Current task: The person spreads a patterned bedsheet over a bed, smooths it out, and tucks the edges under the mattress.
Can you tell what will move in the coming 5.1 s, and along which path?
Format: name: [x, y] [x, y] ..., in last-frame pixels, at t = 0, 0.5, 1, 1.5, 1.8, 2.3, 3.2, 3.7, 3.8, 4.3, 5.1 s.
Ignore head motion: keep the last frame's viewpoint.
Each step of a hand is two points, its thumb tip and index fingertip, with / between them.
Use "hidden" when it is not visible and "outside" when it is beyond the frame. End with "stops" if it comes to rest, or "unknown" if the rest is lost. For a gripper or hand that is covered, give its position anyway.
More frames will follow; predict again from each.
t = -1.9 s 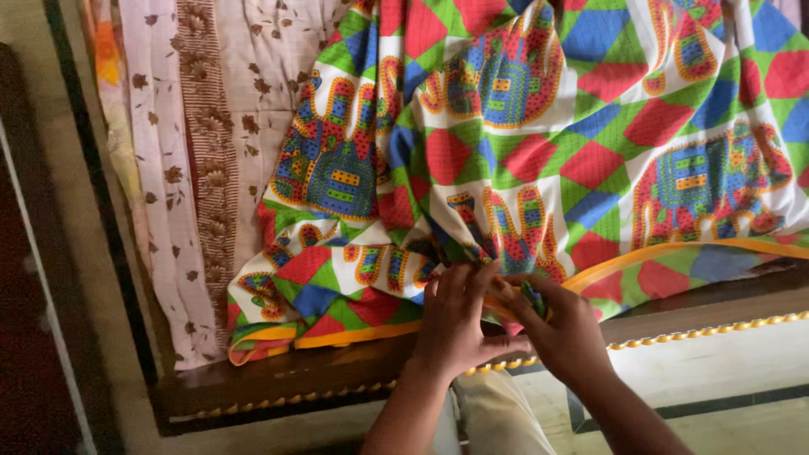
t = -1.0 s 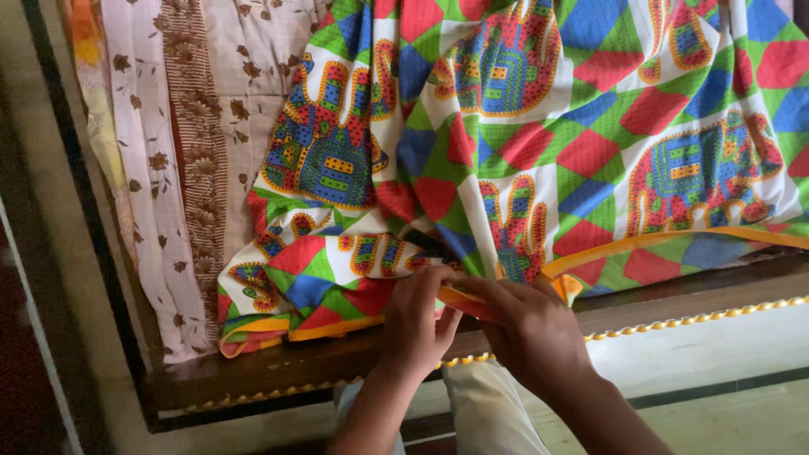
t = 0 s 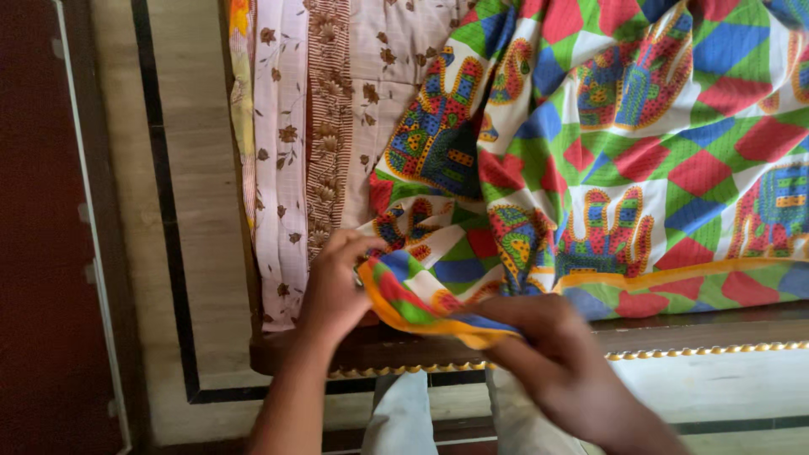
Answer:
colorful elephant-patterned bedsheet: [607, 152] [562, 152] [533, 147] [529, 151] [523, 159] [533, 161] [592, 54] stops
left hand: [376, 263]/[378, 240] [183, 318]/[98, 217] [242, 313]/[246, 301] [151, 312]/[142, 287] [336, 355]/[343, 290] [302, 312]/[290, 327] [520, 306]/[496, 253] [648, 355]/[635, 280] [673, 349]/[660, 273] outside outside
right hand: [487, 340]/[478, 311] [521, 335]/[549, 262] [333, 336]/[328, 314] [378, 340]/[372, 329] [342, 354]/[332, 336] [464, 313]/[498, 318] [535, 331]/[569, 279] [675, 383]/[751, 307] [689, 389]/[786, 317] outside outside

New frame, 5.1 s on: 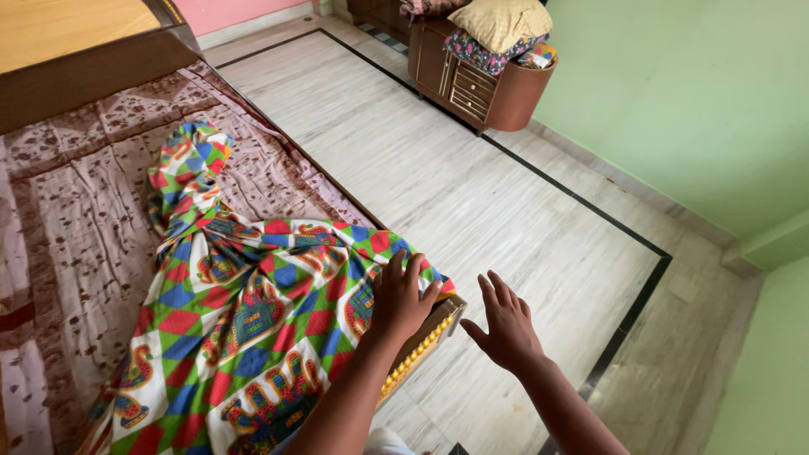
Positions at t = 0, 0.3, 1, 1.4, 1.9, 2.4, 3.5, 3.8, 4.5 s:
left hand: [439, 283]/[420, 254] [463, 238]/[448, 213] [480, 145]/[463, 126] [467, 106]/[444, 93] [428, 86]/[407, 76] [343, 44]/[320, 33] [235, 38]/[214, 41] [199, 55]/[177, 57] [216, 128]/[210, 148]
right hand: [464, 322]/[484, 275] [486, 275]/[503, 232] [492, 162]/[499, 129] [487, 124]/[479, 94] [451, 85]/[441, 57] [374, 51]/[367, 25] [252, 21]/[228, 6] [211, 34]/[182, 23] [195, 89]/[167, 88]

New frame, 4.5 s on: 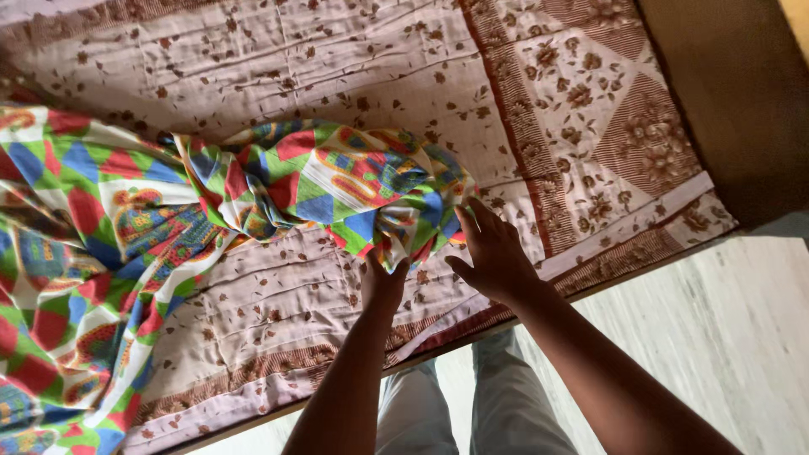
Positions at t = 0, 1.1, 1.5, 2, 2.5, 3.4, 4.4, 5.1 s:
colorful elephant-patterned bedsheet: [164, 221] [142, 235] [143, 236] [143, 246] [147, 243] [187, 226] [167, 234] [173, 262]
left hand: [409, 261]/[372, 240] [440, 207]/[434, 222] [443, 180]/[336, 169] [633, 200]/[454, 153] [360, 205]/[355, 196] [576, 154]/[556, 151] [569, 177]/[507, 136] outside
right hand: [451, 260]/[460, 204] [550, 158]/[517, 161] [569, 185]/[559, 166] [560, 147]/[527, 141] [651, 73]/[666, 5] outside outside outside/[719, 34]

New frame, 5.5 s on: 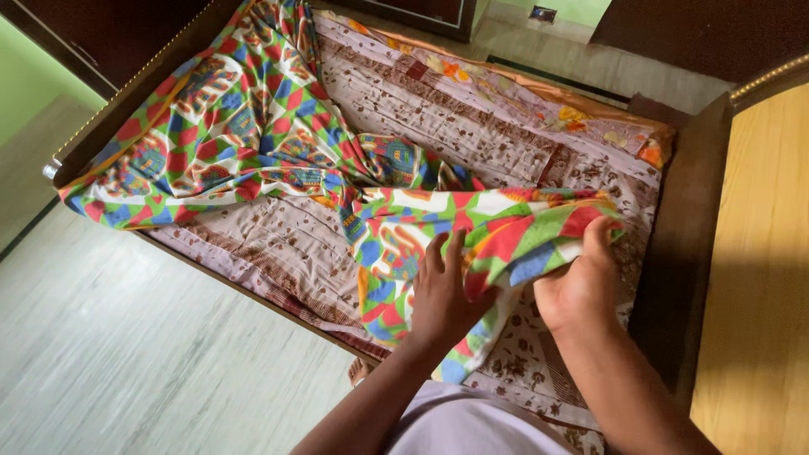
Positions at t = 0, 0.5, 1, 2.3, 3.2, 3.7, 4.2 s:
colorful elephant-patterned bedsheet: [310, 164] [283, 170] [289, 204] [367, 326] outside outside outside
left hand: [493, 287]/[461, 237] [498, 249]/[499, 241] [470, 307]/[395, 289] outside outside outside outside
right hand: [608, 216]/[574, 198] [499, 305]/[487, 293] [606, 286]/[575, 282] [661, 355]/[624, 348] [640, 411]/[639, 359] outside/[679, 451] [766, 435]/[746, 431]

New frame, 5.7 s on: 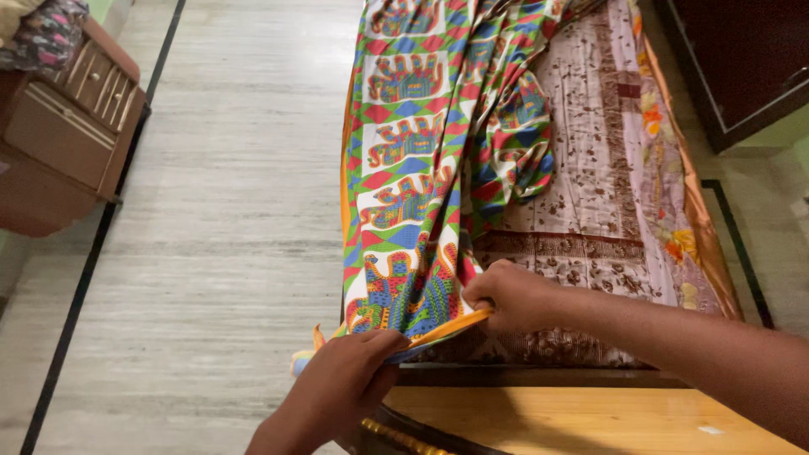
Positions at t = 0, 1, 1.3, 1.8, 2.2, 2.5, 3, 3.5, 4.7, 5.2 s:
colorful elephant-patterned bedsheet: [449, 133] [515, 141] [520, 149] [564, 148] [521, 132] [533, 137] [616, 136] [593, 151] [667, 153] [691, 141]
left hand: [394, 370]/[402, 350] [480, 368]/[481, 336] [443, 367]/[424, 353] [524, 355]/[515, 347] [514, 352]/[499, 353] [546, 322]/[529, 283] [640, 283]/[620, 219] [647, 267]/[625, 236] [715, 267]/[711, 257] [766, 278]/[732, 266]
right hand: [485, 315]/[489, 304] [522, 274]/[508, 270] [551, 272]/[541, 275] [565, 336]/[552, 328] [557, 246]/[548, 239] [578, 241]/[564, 235] [638, 243]/[615, 204] [640, 223]/[633, 225] [725, 310]/[758, 265] [715, 241]/[736, 225]

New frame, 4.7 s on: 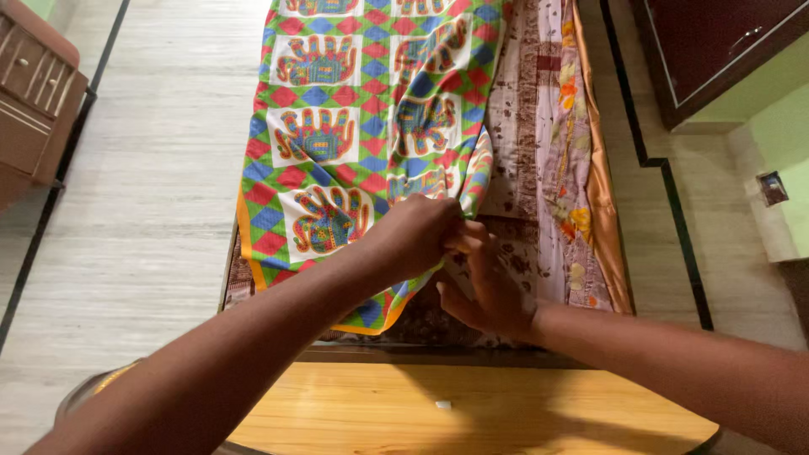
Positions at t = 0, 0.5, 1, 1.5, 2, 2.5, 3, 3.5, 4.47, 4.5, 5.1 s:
colorful elephant-patterned bedsheet: [373, 120] [407, 108] [465, 106] [522, 110] [505, 125] [488, 118] [600, 140] [655, 139] [643, 179] [640, 177] outside
left hand: [453, 241]/[452, 230] [480, 251]/[468, 240] [504, 257]/[493, 187] [547, 256]/[524, 249] [540, 279]/[549, 247] [469, 270]/[476, 256] [729, 267]/[696, 221] [760, 295]/[752, 287] [665, 282]/[654, 269] [656, 279]/[643, 267] outside
right hand: [442, 284]/[450, 236] [468, 215]/[490, 197] [498, 214]/[491, 201] [519, 248]/[556, 181] [540, 212]/[572, 163] [635, 224]/[637, 212] [728, 244]/[764, 215] [750, 244]/[748, 237] outside outside [749, 214]/[725, 200]

